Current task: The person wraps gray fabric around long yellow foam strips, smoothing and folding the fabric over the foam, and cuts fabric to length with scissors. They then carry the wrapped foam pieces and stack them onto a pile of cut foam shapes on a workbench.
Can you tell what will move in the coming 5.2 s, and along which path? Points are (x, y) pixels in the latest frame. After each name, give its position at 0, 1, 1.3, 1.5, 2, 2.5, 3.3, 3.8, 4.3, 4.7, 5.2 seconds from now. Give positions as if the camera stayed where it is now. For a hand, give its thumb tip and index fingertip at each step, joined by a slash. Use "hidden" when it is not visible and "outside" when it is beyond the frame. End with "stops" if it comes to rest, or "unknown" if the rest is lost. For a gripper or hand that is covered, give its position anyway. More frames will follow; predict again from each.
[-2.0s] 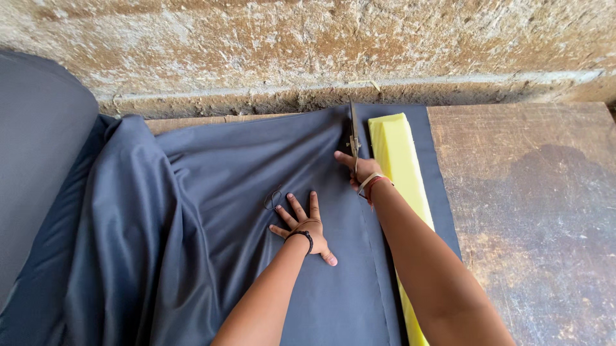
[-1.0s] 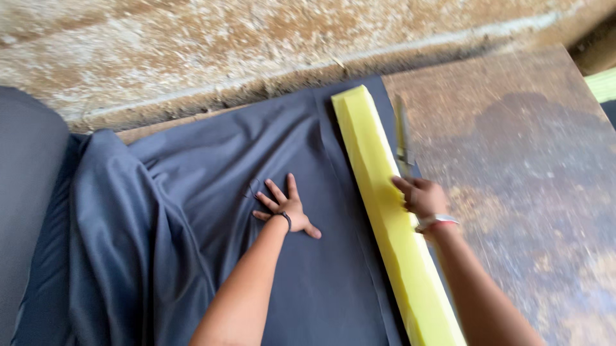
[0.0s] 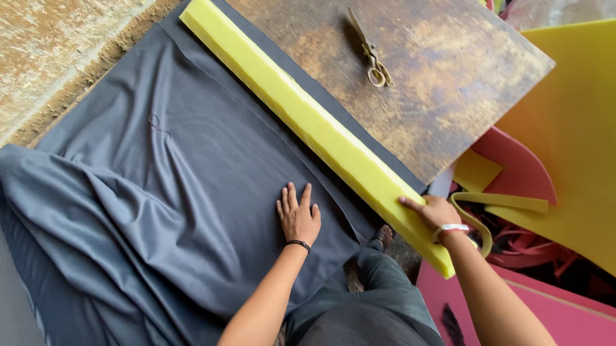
long yellow foam strip: (313, 130) (435, 139) (407, 137) (374, 142) (407, 178) (407, 178) (407, 178) hidden hidden hidden hidden
cut strip of gray fabric: (294, 144) (275, 91) outside outside (303, 92) (379, 75) (396, 147) (345, 156) (338, 155) (331, 149) (346, 156)
left hand: (314, 205)/(308, 184) (388, 137)/(364, 139) outside outside (439, 173)/(432, 156) (260, 55)/(282, 62) (300, 102)/(296, 99) (389, 192)/(385, 191) (395, 214)/(388, 210) (392, 215)/(383, 215) (336, 144)/(327, 143)
right hand: (402, 199)/(416, 211) (559, 252)/(561, 256) (527, 233)/(526, 234) (488, 217)/(497, 227) (449, 135)/(410, 148) (526, 99)/(524, 86) (564, 197)/(549, 193) (541, 251)/(551, 247) (542, 284)/(560, 273) (533, 285)/(544, 272) (450, 211)/(456, 196)

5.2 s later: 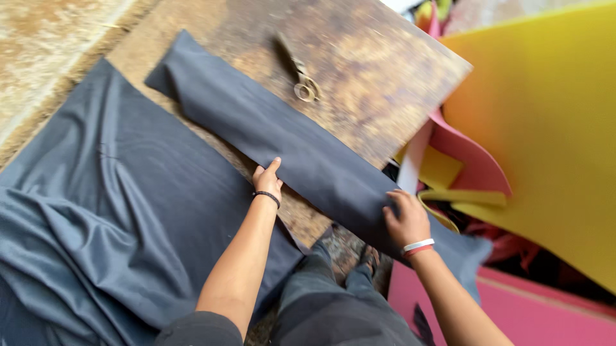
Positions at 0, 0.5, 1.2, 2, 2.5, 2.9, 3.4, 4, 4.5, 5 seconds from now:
cut strip of gray fabric: (313, 163) (329, 157) (330, 165) (328, 155) (177, 154) (94, 336) outside outside outside outside
left hand: (280, 155)/(274, 155) (217, 109)/(214, 109) (231, 100)/(227, 90) (316, 199)/(313, 191) (239, 271)/(234, 264) outside outside outside outside outside
right hand: (387, 210)/(391, 196) (245, 151)/(246, 122) (249, 160)/(243, 129) (387, 206)/(407, 191) (279, 192)/(297, 172) outside outside outside outside outside

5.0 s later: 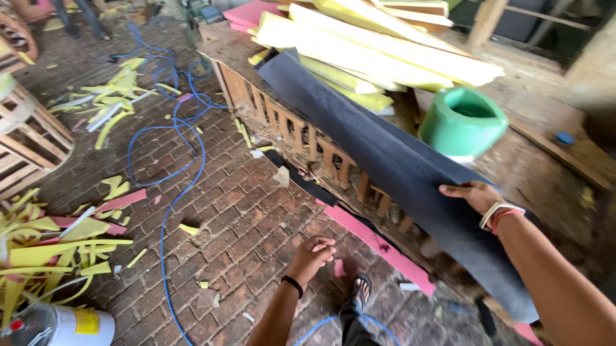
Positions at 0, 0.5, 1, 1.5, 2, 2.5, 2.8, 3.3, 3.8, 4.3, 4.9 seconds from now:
cut strip of gray fabric: (395, 168) (370, 142) (365, 133) (361, 131) (361, 137) (335, 81) stops
narrow yellow foam-padded plank: hidden hidden hidden hidden hidden (376, 9) (376, 9) (376, 9) (376, 9) (376, 9) (391, 23)
triangular yellow foam piece: hidden hidden hidden hidden hidden (365, 6) (365, 6) (365, 6) (361, 7) (360, 8) (353, 2)
brown foam-backed plywood panel: hidden hidden hidden hidden hidden (392, 47) (392, 47) (392, 47) (363, 25) (358, 25) (358, 25)
left hand: (333, 250)/(333, 243) (326, 184)/(327, 184) (354, 146)/(349, 119) (358, 169)/(381, 139) (362, 170)/(384, 141) (363, 137)/(373, 113) (344, 89)/(341, 68) (310, 16)/(312, 22) (356, 18)/(366, 5) (345, 33)/(358, 19) (339, 29)/(352, 16)
right hand: (444, 188)/(458, 187) (416, 148)/(421, 152) (420, 144)/(429, 142) (364, 182)/(360, 187) (366, 196)/(361, 201) (380, 137)/(404, 131) (365, 101)/(391, 88) (348, 72)/(360, 69) (334, 7)/(340, 10) (349, 20)/(357, 19) (405, 23)/(408, 13)

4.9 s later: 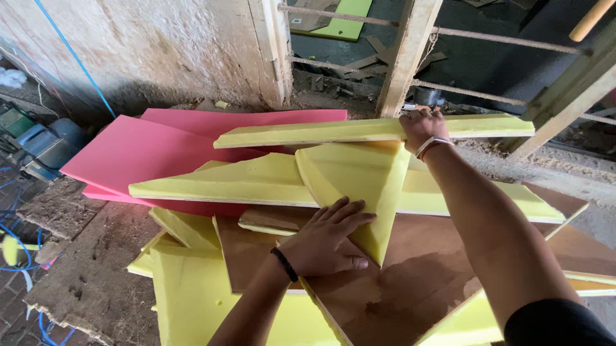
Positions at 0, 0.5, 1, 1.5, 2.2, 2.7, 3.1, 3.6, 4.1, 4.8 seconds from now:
narrow yellow foam-padded plank: (375, 130) (520, 152) outside (536, 343) (503, 312) (499, 288) (497, 269) (501, 286) (496, 292) (544, 270)
triangular yellow foam piece: (356, 183) (357, 178) (355, 187) (361, 187) (381, 193) (381, 193) (365, 170) (407, 300) (411, 340) (358, 290)
brown foam-backed plywood panel: (414, 279) (414, 279) (414, 279) (414, 279) (452, 309) (450, 337) stops
left hand: (365, 269)/(369, 218) (364, 252)/(366, 216) (358, 248)/(364, 218) (356, 247)/(363, 215) (395, 317)/(391, 283) (369, 227)/(361, 180) (362, 190)/(375, 167) outside outside (284, 327)/(294, 339)
right hand: (407, 138)/(404, 120) (595, 192)/(600, 165) outside outside outside outside outside outside outside outside

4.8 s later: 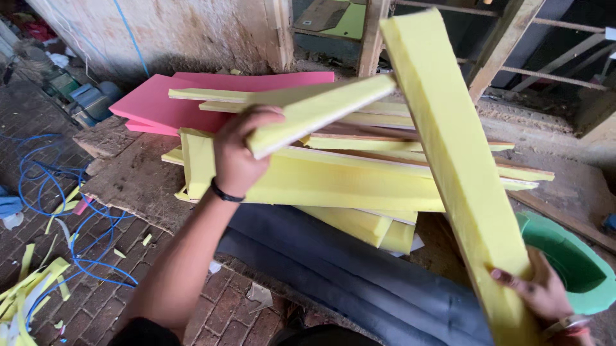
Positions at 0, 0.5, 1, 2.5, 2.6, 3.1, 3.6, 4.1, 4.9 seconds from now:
narrow yellow foam-padded plank: (462, 173) (423, 108) (405, 110) hidden hidden hidden hidden hidden hidden
triangular yellow foam piece: (313, 111) (246, 102) (251, 107) hidden hidden hidden hidden hidden hidden
long foam-backed plywood board: (375, 163) (375, 163) (366, 170) hidden hidden hidden (353, 135) stops
wide yellow foam-padded board: (332, 183) (332, 183) (332, 183) (332, 86) (331, 85) (318, 125) (328, 153) stops
yellow foam-padded plank: hidden hidden hidden (361, 173) (361, 173) (361, 173) (368, 169) (369, 174) (439, 186)
pointed foam-padded plank: hidden hidden hidden (315, 186) (315, 186) (289, 181) (311, 177) (317, 190) (332, 199)
left hand: (274, 133)/(278, 121) (238, 121)/(249, 110) (308, 208)/(304, 186) (309, 66)/(310, 53) (311, 63)/(312, 49) (306, 234)/(328, 189) (327, 180)/(334, 166) (319, 198)/(329, 169) (318, 230)/(314, 215)
right hand: (493, 272)/(511, 246) (467, 130)/(478, 99) (375, 206)/(397, 159) (362, 121)/(377, 83) (360, 115)/(377, 80) (363, 157)/(373, 123) (382, 187)/(385, 179) (379, 259)/(388, 243) (362, 233)/(362, 225)

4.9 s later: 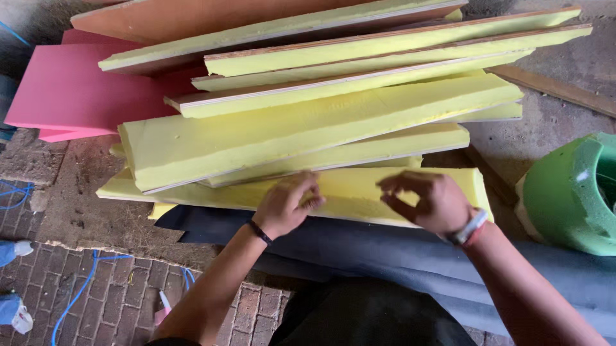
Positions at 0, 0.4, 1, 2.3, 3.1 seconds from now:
slim foam-padded board: (279, 37) (279, 37) (279, 37) (275, 14) (275, 29)
brown foam-backed plywood panel: (385, 43) (385, 43) (385, 43) (385, 43) outside
wide yellow foam-padded board: (318, 130) (316, 89) (318, 122) (309, 124) (309, 124)
pointed foam-padded plank: (332, 157) (300, 154) (312, 156) stops
left hand: (325, 201)/(315, 183) (286, 112)/(279, 86) (298, 153)/(283, 128) (326, 53)/(303, 30) (300, 71)/(300, 67)
right hand: (384, 199)/(381, 188) (353, 169)/(347, 137) (354, 139)/(351, 131) outside (354, 88)/(358, 51)

